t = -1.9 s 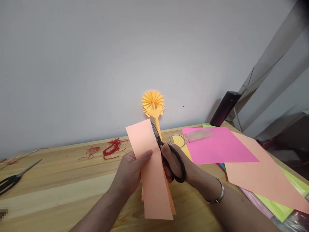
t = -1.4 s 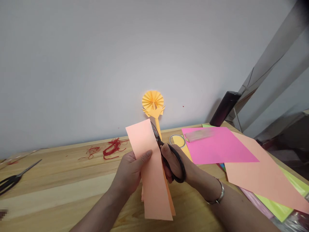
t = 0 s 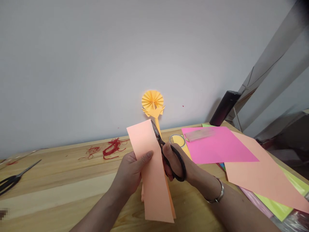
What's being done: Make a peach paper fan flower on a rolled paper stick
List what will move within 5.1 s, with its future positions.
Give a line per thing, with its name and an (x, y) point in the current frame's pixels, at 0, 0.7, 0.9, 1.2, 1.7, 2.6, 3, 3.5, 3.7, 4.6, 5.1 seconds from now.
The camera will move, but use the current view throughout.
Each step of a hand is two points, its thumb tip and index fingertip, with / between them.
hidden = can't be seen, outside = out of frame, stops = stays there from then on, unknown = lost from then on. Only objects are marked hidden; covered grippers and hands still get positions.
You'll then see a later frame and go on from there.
black-handled scissors: (167, 154) (166, 154) (166, 154) (167, 154) (168, 153) (179, 141) (193, 149) (192, 154) (196, 154) stops
peach paper strip: (151, 169) (151, 169) (151, 169) (152, 170) (152, 170) (143, 158) (128, 151) (133, 160) (148, 178) (164, 157) (171, 148)
peach paper strip: hidden hidden hidden hidden hidden hidden hidden hidden (137, 191) (145, 180) (129, 167)
left hand: (153, 153)/(160, 151) (153, 153)/(159, 150) (153, 153)/(159, 150) (154, 153)/(160, 152) (155, 154)/(162, 153) (144, 145)/(147, 142) (130, 138)/(130, 135) (132, 152)/(134, 152) (144, 166)/(148, 165) (145, 166)/(147, 169) (124, 159)/(123, 168)
right hand: (164, 144)/(170, 173) (163, 144)/(170, 172) (163, 144)/(170, 172) (167, 142)/(170, 173) (168, 142)/(169, 172) (169, 137)/(182, 147) (192, 148)/(198, 153) (190, 149)/(196, 153) (149, 170)/(154, 173) unknown

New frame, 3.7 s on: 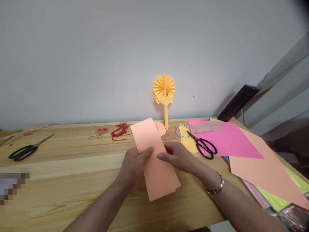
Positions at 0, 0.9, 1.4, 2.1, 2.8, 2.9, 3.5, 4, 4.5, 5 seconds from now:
peach paper strip: (157, 160) (172, 143) (180, 136) (172, 148) (151, 163) (152, 161) (154, 145) (153, 139) (150, 143) (157, 149)
peach paper strip: (149, 169) (154, 161) (138, 148) (133, 152) (132, 141) stops
left hand: (154, 148)/(156, 148) (153, 149)/(155, 152) (133, 141)/(131, 149) (129, 139)/(124, 139) (151, 149)/(154, 148) (150, 148)/(153, 146) (155, 153)/(159, 146) (155, 155)/(158, 147) (152, 149)/(157, 152) (157, 153)/(161, 159)

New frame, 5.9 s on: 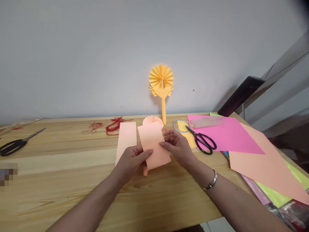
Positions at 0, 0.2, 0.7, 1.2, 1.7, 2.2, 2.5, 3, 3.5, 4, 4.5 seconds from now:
peach paper strip: (154, 146) (155, 145) (148, 139) (150, 141) (153, 148) (154, 155) stops
left hand: (152, 150)/(154, 154) (152, 149)/(156, 152) (147, 144)/(149, 146) (148, 146)/(151, 146) (148, 147)/(151, 141) (144, 149)/(149, 148) (143, 152)/(151, 150) (144, 153)/(153, 151) (146, 149)/(150, 141) (150, 150)/(153, 153) (150, 151)/(154, 152)
right hand: (161, 143)/(165, 136) (161, 142)/(166, 133) (153, 154)/(155, 139) (156, 147)/(154, 143) (159, 142)/(163, 147) (160, 142)/(161, 147) (160, 141)/(161, 152) (158, 146)/(160, 152) stops

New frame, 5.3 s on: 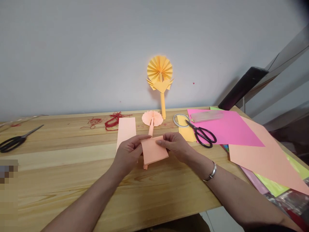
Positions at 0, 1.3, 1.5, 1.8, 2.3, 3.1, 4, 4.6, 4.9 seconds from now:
peach paper strip: (154, 150) (154, 150) (155, 150) (155, 150) (156, 153) (153, 147) (152, 144) (154, 141) (152, 141)
left hand: (148, 143)/(150, 138) (145, 145)/(149, 145) (144, 145)/(148, 146) (143, 146)/(148, 148) (145, 147)/(150, 150) (143, 144)/(146, 145) (147, 141)/(145, 132) (151, 143)/(150, 145) (151, 141)/(149, 145)
right hand: (157, 141)/(159, 145) (156, 143)/(158, 144) (156, 143)/(158, 145) (157, 141)/(159, 145) (158, 138)/(160, 144) (156, 144)/(153, 144) (156, 144)/(155, 140) (157, 141)/(157, 137) (157, 138)/(156, 138)

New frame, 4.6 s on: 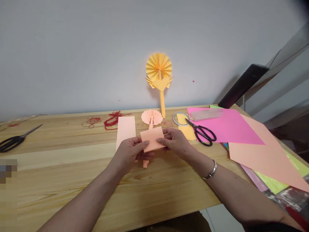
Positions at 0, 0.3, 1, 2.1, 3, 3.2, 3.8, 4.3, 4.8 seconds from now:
left hand: (151, 141)/(150, 144) (151, 140)/(148, 144) (148, 139)/(146, 143) (153, 144)/(150, 140) (145, 138)/(149, 141) (146, 140)/(149, 142) (151, 141)/(150, 149) stops
right hand: (156, 139)/(157, 136) (157, 137)/(156, 136) (158, 139)/(156, 134) (157, 137)/(156, 135) (158, 134)/(161, 139) (158, 134)/(162, 140) (157, 135)/(160, 140) (157, 135)/(160, 140) (161, 128)/(160, 139)

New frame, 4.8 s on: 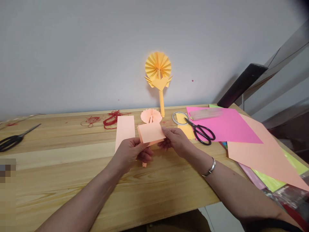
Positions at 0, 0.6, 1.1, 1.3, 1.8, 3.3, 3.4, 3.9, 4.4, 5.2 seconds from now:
peach paper strip: (152, 133) (150, 134) (150, 133) (149, 132) (151, 141) (152, 137) (152, 137) (149, 134) (150, 129) (154, 139)
left hand: (152, 142)/(150, 147) (151, 141)/(149, 148) (151, 141)/(149, 148) (146, 137)/(148, 143) (147, 138)/(148, 142) (155, 147)/(154, 146) (155, 146)/(155, 146) (152, 144)/(150, 143) (148, 140)/(148, 140) (152, 143)/(152, 140)
right hand: (160, 127)/(159, 138) (155, 135)/(161, 145) (155, 138)/(161, 145) (154, 138)/(160, 145) (155, 136)/(159, 145) (152, 145)/(158, 152) (152, 147)/(157, 152) (155, 143)/(163, 149) (157, 141)/(164, 147) (162, 128)/(168, 137)

